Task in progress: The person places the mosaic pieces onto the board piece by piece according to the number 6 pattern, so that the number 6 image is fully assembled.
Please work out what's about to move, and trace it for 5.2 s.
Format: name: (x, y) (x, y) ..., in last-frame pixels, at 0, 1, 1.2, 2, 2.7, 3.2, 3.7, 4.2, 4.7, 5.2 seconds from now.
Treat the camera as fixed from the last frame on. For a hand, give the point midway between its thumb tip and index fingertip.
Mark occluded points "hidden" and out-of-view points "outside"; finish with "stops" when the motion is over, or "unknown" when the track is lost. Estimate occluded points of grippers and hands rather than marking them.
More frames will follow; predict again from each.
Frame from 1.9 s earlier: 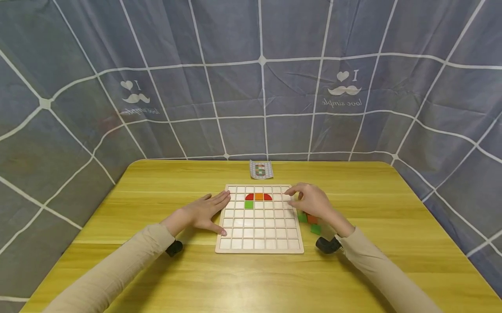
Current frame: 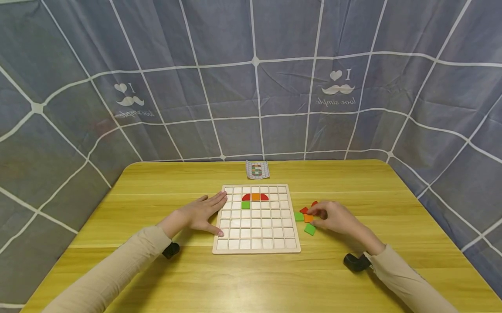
orange square tile: (309, 218) (311, 219) (311, 218) (293, 209) (269, 207) (255, 208) (247, 211) stops
right hand: (308, 220) (312, 221) (311, 220) (292, 212) (267, 210) (253, 211) (246, 213) stops

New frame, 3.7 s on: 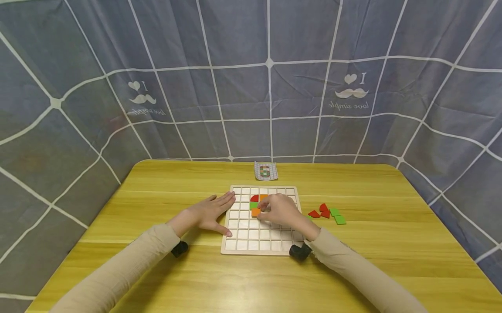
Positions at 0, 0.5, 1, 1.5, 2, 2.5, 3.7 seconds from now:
right hand: (255, 214) (253, 216) (252, 216) (256, 216) (271, 212) (293, 212) (305, 221)

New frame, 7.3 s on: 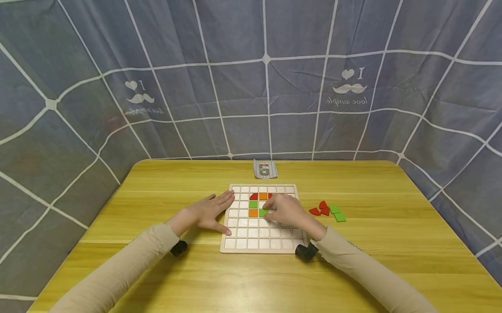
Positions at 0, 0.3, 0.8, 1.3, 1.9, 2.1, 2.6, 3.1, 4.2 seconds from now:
right hand: (261, 214) (261, 214) (262, 215) (265, 213) (292, 206) (304, 206) (320, 212) (323, 213) (320, 218)

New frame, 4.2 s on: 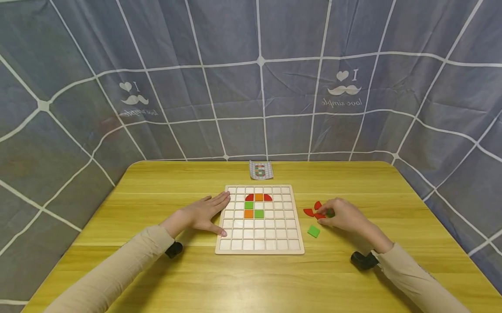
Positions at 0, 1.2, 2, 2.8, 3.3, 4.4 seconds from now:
red quarter-circle tile: (320, 216) (300, 210) (276, 210) (269, 212) stops
right hand: (315, 218) (296, 215) (271, 214) (264, 217) (266, 216) (298, 215)

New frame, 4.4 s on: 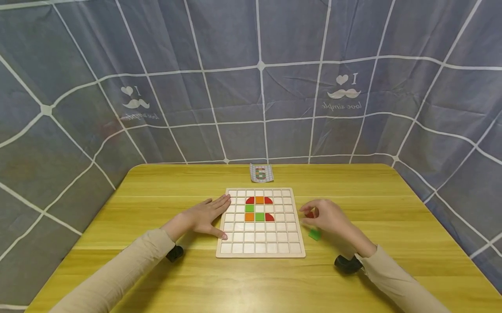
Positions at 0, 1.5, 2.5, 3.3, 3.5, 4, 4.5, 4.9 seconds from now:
green square tile: (315, 234) (315, 233) (312, 230) (291, 223) (283, 222) (273, 224) stops
right hand: (299, 218) (314, 236) (312, 232) (288, 226) (281, 225) (271, 226) stops

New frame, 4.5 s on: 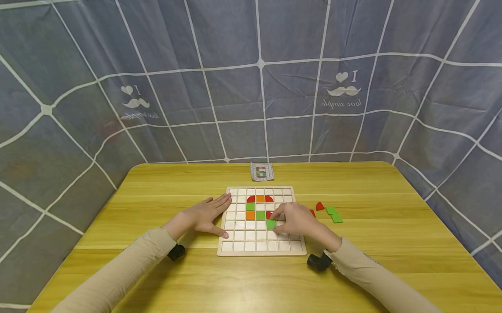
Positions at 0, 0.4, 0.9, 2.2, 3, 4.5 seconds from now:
right hand: (270, 227) (270, 227) (270, 226) (301, 217) (308, 217) (315, 208)

